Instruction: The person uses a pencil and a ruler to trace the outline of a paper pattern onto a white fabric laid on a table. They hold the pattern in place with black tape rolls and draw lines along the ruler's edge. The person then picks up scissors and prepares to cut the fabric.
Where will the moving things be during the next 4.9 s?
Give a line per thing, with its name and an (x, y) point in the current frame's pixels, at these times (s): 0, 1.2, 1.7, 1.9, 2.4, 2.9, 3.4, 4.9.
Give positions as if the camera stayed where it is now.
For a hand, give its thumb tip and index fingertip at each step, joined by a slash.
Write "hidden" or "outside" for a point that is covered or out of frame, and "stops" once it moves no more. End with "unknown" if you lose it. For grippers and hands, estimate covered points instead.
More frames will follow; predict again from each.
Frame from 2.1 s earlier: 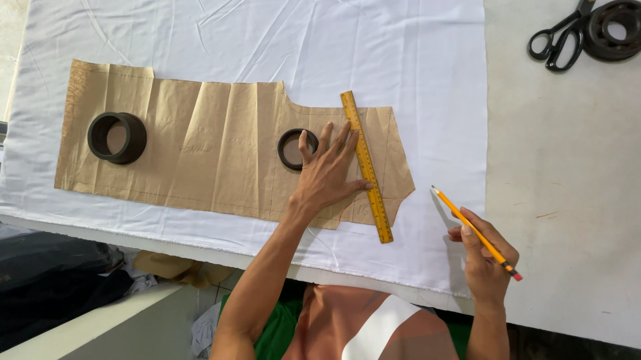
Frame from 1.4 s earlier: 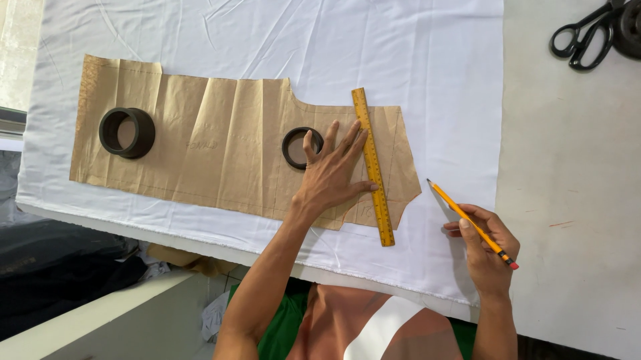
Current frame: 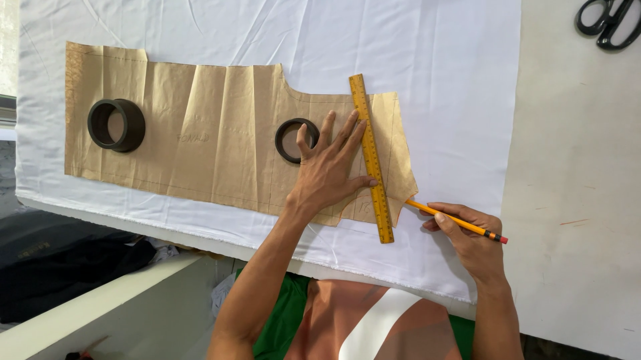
yellow pencil: (456, 221) (444, 179) (430, 142) (434, 167) (427, 146) (427, 145) (417, 140) (454, 216)
right hand: (435, 216)/(430, 207) (415, 164)/(413, 155) (405, 129)/(403, 120) (407, 153)/(405, 144) (403, 132)/(399, 121) (404, 134)/(402, 122) (402, 134)/(401, 122) (422, 204)/(416, 194)

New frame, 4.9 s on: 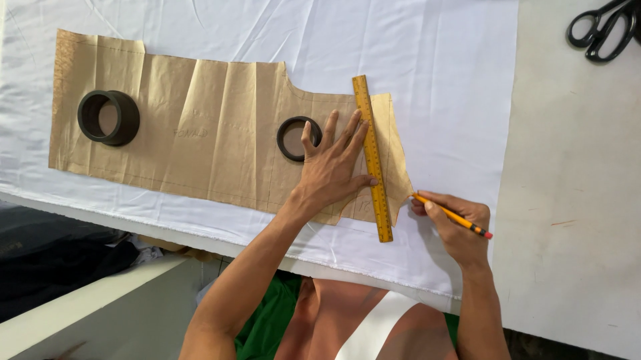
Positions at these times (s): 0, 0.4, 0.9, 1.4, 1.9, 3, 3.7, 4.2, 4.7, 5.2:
yellow pencil: (452, 215) (448, 235) (510, 238) (503, 248) (515, 235) (482, 193) (551, 90) (507, 143) (505, 120) (487, 98)
yellow ruler: (373, 159) (373, 159) (373, 159) (373, 159) (373, 159) (404, 144) (322, 118) (333, 117) (336, 112) (338, 114)
left hand: (381, 185)/(366, 123) (381, 185)/(365, 125) (378, 184)/(367, 124) (380, 186)/(368, 126) (389, 184)/(369, 120) (305, 192)/(311, 190) (329, 179)/(331, 174) (375, 169)/(347, 120) (384, 156)/(368, 115) (387, 156)/(369, 111)
right hand: (421, 203)/(415, 194) (427, 227)/(421, 219) (500, 227)/(496, 216) (495, 239)/(492, 226) (507, 225)/(504, 212) (453, 193)/(461, 193) (512, 82)/(526, 91) (509, 132)/(494, 122) (503, 111)/(497, 112) (479, 100)/(476, 93)

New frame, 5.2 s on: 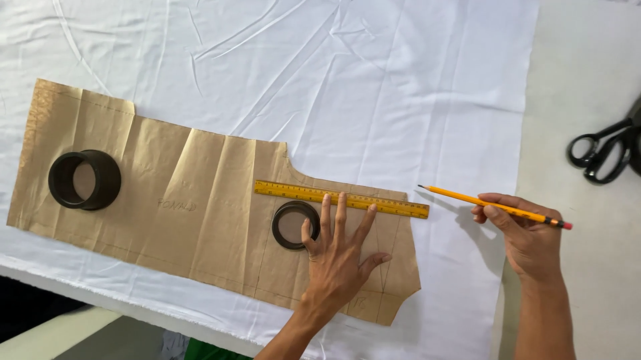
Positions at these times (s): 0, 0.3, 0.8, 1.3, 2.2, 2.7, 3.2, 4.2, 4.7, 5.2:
yellow pencil: (495, 207) (491, 198) (483, 187) (477, 179) (473, 171) (457, 165) (440, 165) (414, 158) stops
left hand: (391, 253)/(375, 207) (390, 252)/(375, 205) (389, 246)/(375, 204) (389, 244)/(374, 203) (390, 243)/(373, 202) (388, 239)/(374, 202) (393, 246)/(373, 203) (393, 250)/(371, 203) (389, 257)/(364, 202) (383, 257)/(359, 200)
right hand: (487, 208)/(483, 198) (483, 195)/(479, 191) (474, 184)/(469, 186) (467, 176)/(460, 179) (460, 170)/(456, 176) (440, 165)/(438, 171) (424, 167)/(420, 171) (398, 159)/(395, 165) stops

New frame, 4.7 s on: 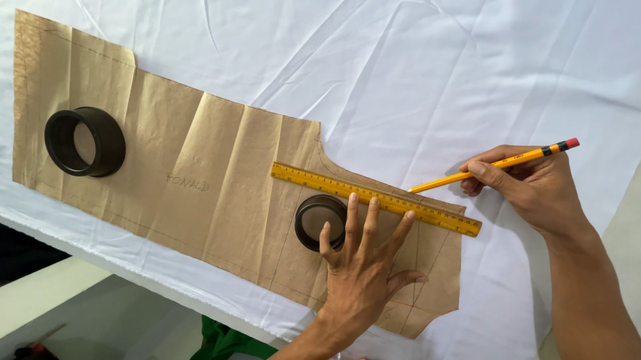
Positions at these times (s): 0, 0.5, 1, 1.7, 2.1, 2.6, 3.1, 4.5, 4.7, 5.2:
yellow pencil: (493, 167) (492, 167) (492, 165) (470, 168) (501, 161) (458, 238) (464, 227) (456, 233) (514, 218) (481, 168)
yellow ruler: (376, 199) (376, 199) (376, 199) (376, 199) (376, 199) (375, 192) (376, 180) (366, 195) stops
small black ring weight: (322, 222) (322, 222) (322, 222) (322, 222) (322, 222) (322, 222) (321, 214) (212, 196) stops
left hand: (429, 277)/(411, 212) (422, 275)/(405, 210) (422, 275)/(406, 206) (418, 275)/(403, 208) (415, 276)/(404, 208) (417, 269)/(401, 213) (358, 249)/(341, 199) (379, 258)/(367, 205) (382, 259)/(369, 206) (385, 257)/(368, 205)
right hand: (471, 164)/(463, 172) (470, 165)/(462, 171) (469, 163)/(461, 169) (446, 167)/(439, 172) (482, 153)/(479, 159) (444, 230)/(414, 213) (420, 213)/(422, 216) (409, 220)/(409, 217) (487, 207)/(484, 224) (477, 153)/(463, 164)

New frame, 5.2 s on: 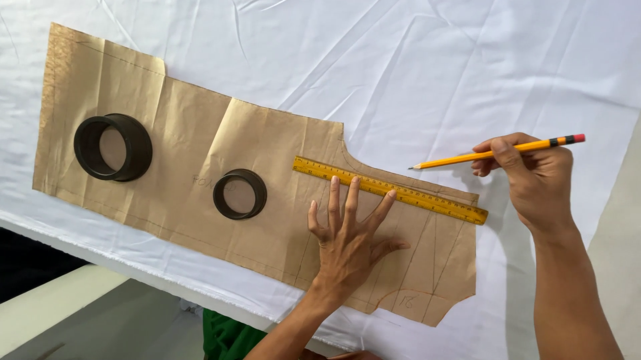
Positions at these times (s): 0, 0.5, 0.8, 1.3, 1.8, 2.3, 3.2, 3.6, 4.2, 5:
yellow pencil: (497, 153) (482, 149) (478, 148) (467, 150) (511, 145) (608, 218) outside outside (439, 324) (476, 356)
white fabric: (322, 129) (322, 129) (322, 129) (322, 129) (322, 129) (322, 129) (322, 129) (322, 129) (318, 115) (320, 116)
right hand: (493, 139)/(479, 151) (474, 137)/(460, 153) (467, 137)/(455, 151) (454, 140)/(443, 153) (514, 132)/(495, 138) (622, 215)/(602, 209) outside outside/(611, 358) (393, 304)/(423, 316) (467, 344)/(466, 303)

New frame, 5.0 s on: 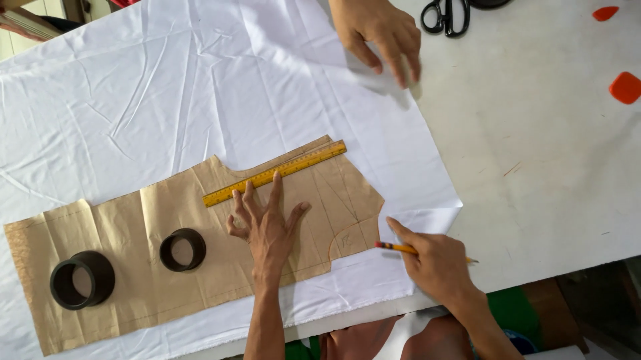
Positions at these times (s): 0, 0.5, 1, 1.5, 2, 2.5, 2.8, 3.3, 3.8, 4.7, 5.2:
yellow pencil: (426, 253) (429, 243) (414, 252) (498, 225) (458, 158) (296, 119) (298, 118) (282, 117) (277, 124) (278, 118) (275, 122)
yellow ruler: (275, 173) (275, 173) (275, 173) (275, 173) (275, 173) (275, 173) (275, 173) (275, 173) (275, 173) (260, 182) (258, 180)
left hand: (306, 202)/(279, 175) (309, 201)/(279, 175) (306, 199)/(280, 174) (301, 204)/(276, 176) (305, 204)/(274, 176) (303, 204)/(272, 177) (305, 201)/(271, 175) (309, 202)/(272, 174) (302, 200)/(271, 175) (255, 184)/(220, 190) (254, 182)/(218, 186)
right hand: (415, 250)/(391, 220) (409, 235)/(397, 219) (374, 247)/(393, 231) (480, 229)/(496, 230) (478, 132)/(448, 146) (281, 116)/(284, 130) (283, 118)/(286, 133) (265, 122)/(274, 139) (262, 130)/(268, 143) (265, 122)/(269, 133) (261, 130)/(266, 142)

